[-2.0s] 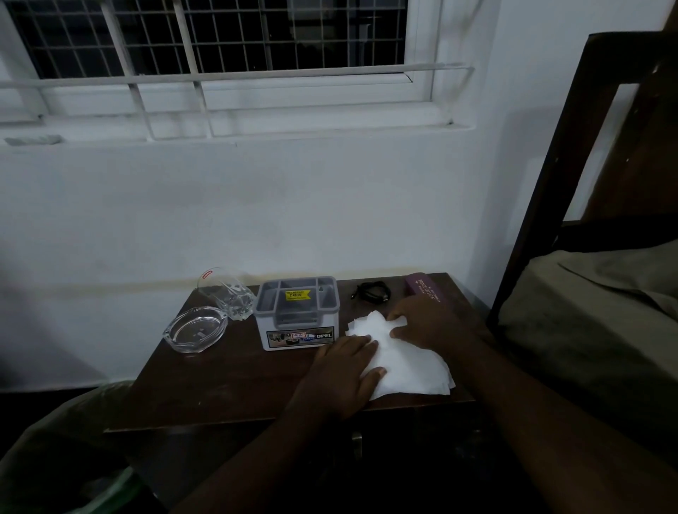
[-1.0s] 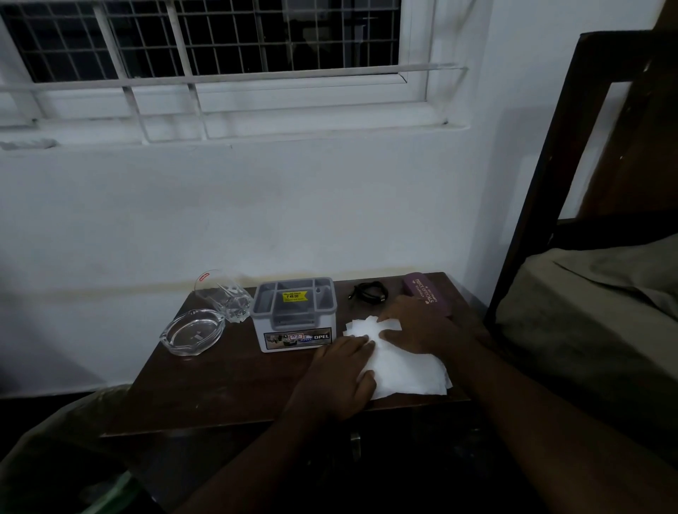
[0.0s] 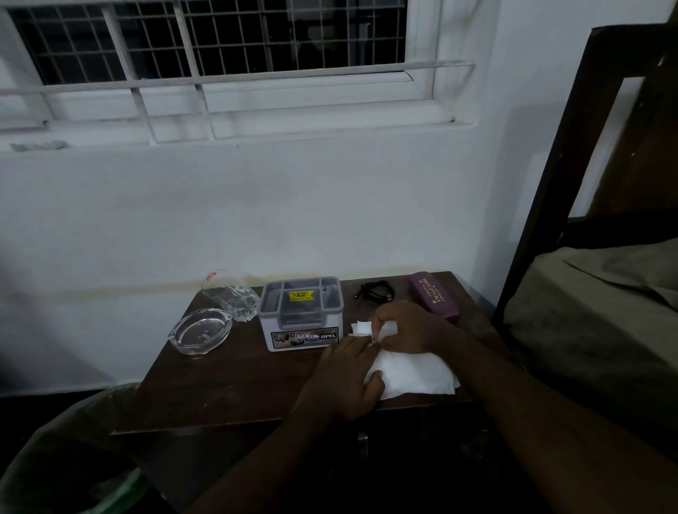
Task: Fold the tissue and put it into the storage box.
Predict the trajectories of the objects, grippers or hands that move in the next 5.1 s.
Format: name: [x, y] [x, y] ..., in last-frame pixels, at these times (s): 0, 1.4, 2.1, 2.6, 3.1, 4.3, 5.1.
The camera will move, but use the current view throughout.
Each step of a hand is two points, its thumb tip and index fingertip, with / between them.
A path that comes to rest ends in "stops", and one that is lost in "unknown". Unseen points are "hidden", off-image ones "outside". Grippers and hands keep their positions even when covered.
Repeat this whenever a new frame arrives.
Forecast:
white paper tissue: [406, 366] [406, 364] [405, 363] [401, 355] [400, 351] [403, 352] [397, 343]
left hand: [380, 374]/[378, 343] [381, 374]/[379, 339] [382, 375]/[378, 349] [377, 362]/[368, 355] [377, 360]/[356, 329] [380, 348]/[376, 327] [365, 363]/[375, 318]
right hand: [378, 343]/[378, 341] [380, 338]/[366, 324] [380, 340]/[374, 313] [388, 331]/[378, 313] [404, 325]/[386, 294] [401, 315]/[401, 310] [400, 299]/[401, 295]

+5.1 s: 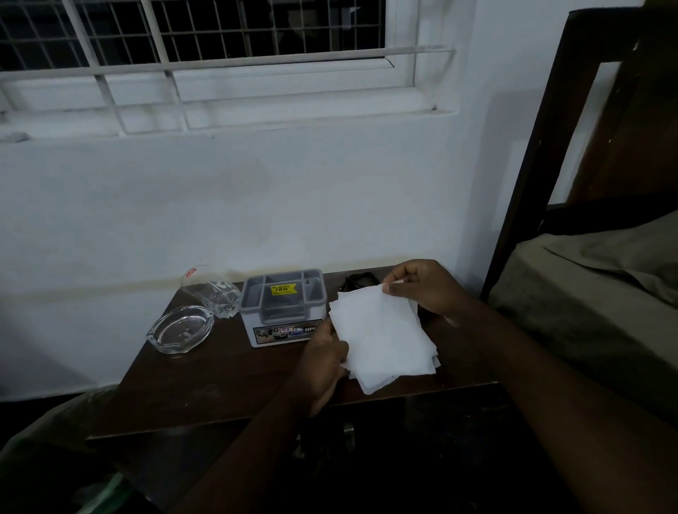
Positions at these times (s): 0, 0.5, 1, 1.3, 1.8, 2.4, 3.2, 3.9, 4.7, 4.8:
white paper tissue: [381, 334] [384, 331] [387, 339] [387, 339] [384, 337] [351, 277] [381, 331] [374, 331] [360, 337] [358, 343]
left hand: [349, 356]/[358, 310] [345, 353]/[352, 316] [369, 353]/[348, 304] [367, 359]/[353, 306] [355, 356]/[353, 321] [326, 306]/[358, 306] [356, 337]/[355, 314] [356, 345]/[347, 311] [339, 331]/[348, 315] [340, 331]/[348, 315]
right hand: [383, 290]/[384, 286] [403, 292]/[395, 288] [391, 310]/[384, 307] [386, 335]/[381, 315] [404, 327]/[399, 316] [372, 268]/[361, 248] [404, 335]/[390, 313] [379, 321]/[370, 306] [382, 337]/[373, 328] [382, 342]/[369, 334]

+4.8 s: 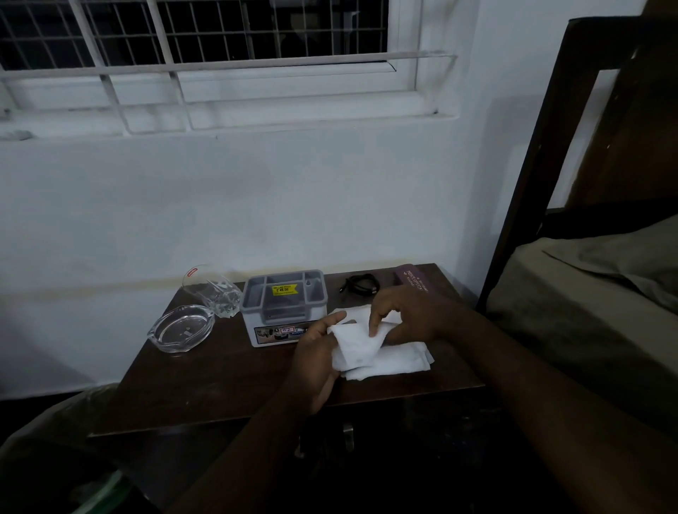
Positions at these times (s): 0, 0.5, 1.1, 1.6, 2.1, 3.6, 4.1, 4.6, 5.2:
white paper tissue: [358, 343] [355, 345] [333, 278] [333, 257] [335, 258] [317, 274] stops
white paper tissue: [399, 357] [399, 357] [399, 357] [399, 357] [399, 357] [399, 357] [375, 332] [383, 329] [378, 334]
left hand: [341, 332]/[349, 315] [349, 339]/[351, 317] [316, 259]/[319, 254] [271, 295]/[267, 282] [275, 309]/[270, 289] [303, 300]/[304, 288] [360, 364]/[365, 350] stops
right hand: [382, 342]/[370, 335] [367, 367]/[356, 339] [339, 287]/[323, 254] [325, 258]/[341, 228] [327, 264]/[343, 246] [332, 234]/[347, 229] [394, 305]/[391, 298] [388, 307]/[392, 302] [399, 326]/[401, 318]

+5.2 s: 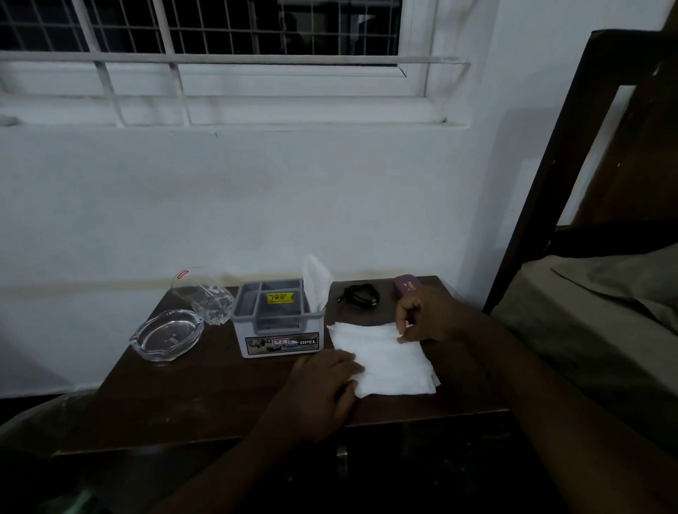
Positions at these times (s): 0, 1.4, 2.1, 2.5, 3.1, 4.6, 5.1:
white paper tissue: [385, 358] [385, 366] [366, 319] [316, 293] [277, 227] [273, 249] [276, 258]
left hand: [354, 385]/[364, 366] [367, 387]/[345, 395] [353, 341]/[345, 331] [308, 286]/[315, 304] [287, 263]/[301, 223] [255, 280]/[264, 268] [256, 286]/[267, 279]
right hand: [401, 342]/[403, 334] [379, 358]/[372, 346] [373, 319]/[375, 295] [329, 282]/[326, 267] [282, 229]/[275, 228] [285, 259]/[288, 252] [296, 264]/[297, 257]

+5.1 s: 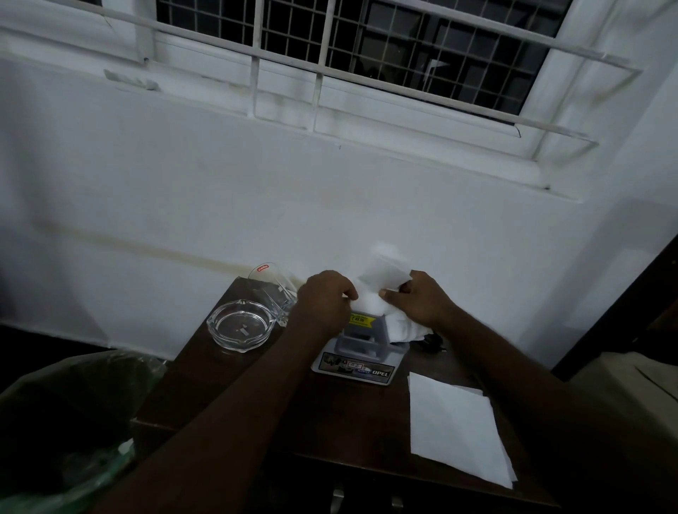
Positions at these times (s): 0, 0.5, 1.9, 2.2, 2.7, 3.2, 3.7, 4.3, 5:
white paper tissue: [375, 282] [368, 278] [368, 284] [366, 282] [367, 285] [364, 291] [366, 290] [373, 295] [373, 295]
left hand: [342, 302]/[353, 298] [342, 301]/[351, 296] [343, 302]/[351, 300] [338, 304]/[347, 304] [337, 300]/[344, 291] [347, 310]/[345, 282] [357, 308]/[348, 269] [466, 449]/[448, 411] [451, 440]/[442, 400]
right hand: [383, 291]/[383, 284] [377, 306]/[372, 293] [374, 309]/[380, 296] [363, 307]/[369, 242] [367, 293]/[368, 276] [375, 293]/[368, 277] [370, 298]/[362, 264] [511, 399]/[499, 387] [468, 399]/[465, 373]

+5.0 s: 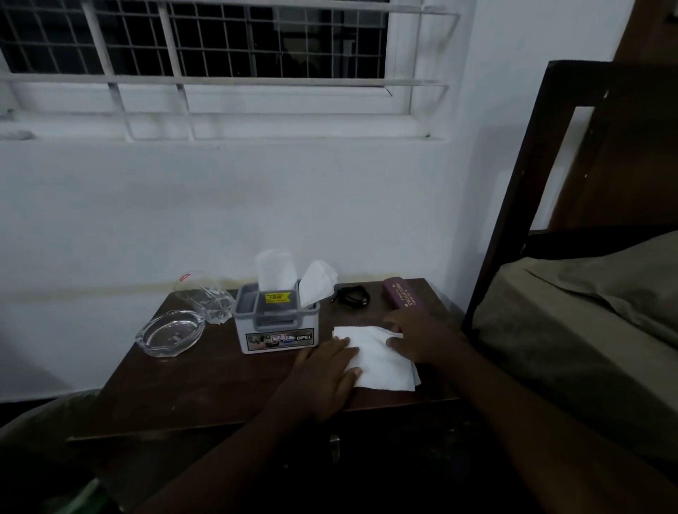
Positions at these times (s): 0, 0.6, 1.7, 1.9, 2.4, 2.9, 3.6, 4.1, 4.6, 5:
white paper tissue: [375, 358] [375, 355] [372, 364] [373, 368] [376, 369] [377, 370] [379, 371] [362, 338] [302, 280] [222, 259]
left hand: [357, 371]/[358, 343] [357, 369]/[353, 336] [364, 375]/[335, 330] [363, 376]/[341, 359] [362, 379]/[345, 371] [363, 374]/[342, 377] [355, 373]/[344, 361] [351, 349]/[347, 338] [313, 297]/[301, 271] [232, 283]/[215, 245]
right hand: [387, 336]/[384, 316] [384, 333]/[383, 326] [391, 363]/[383, 360] [395, 369]/[387, 367] [396, 378]/[387, 374] [392, 391]/[387, 385] [370, 369]/[370, 350] [370, 337]/[358, 319] [351, 320]/[352, 280] [356, 318]/[362, 285]

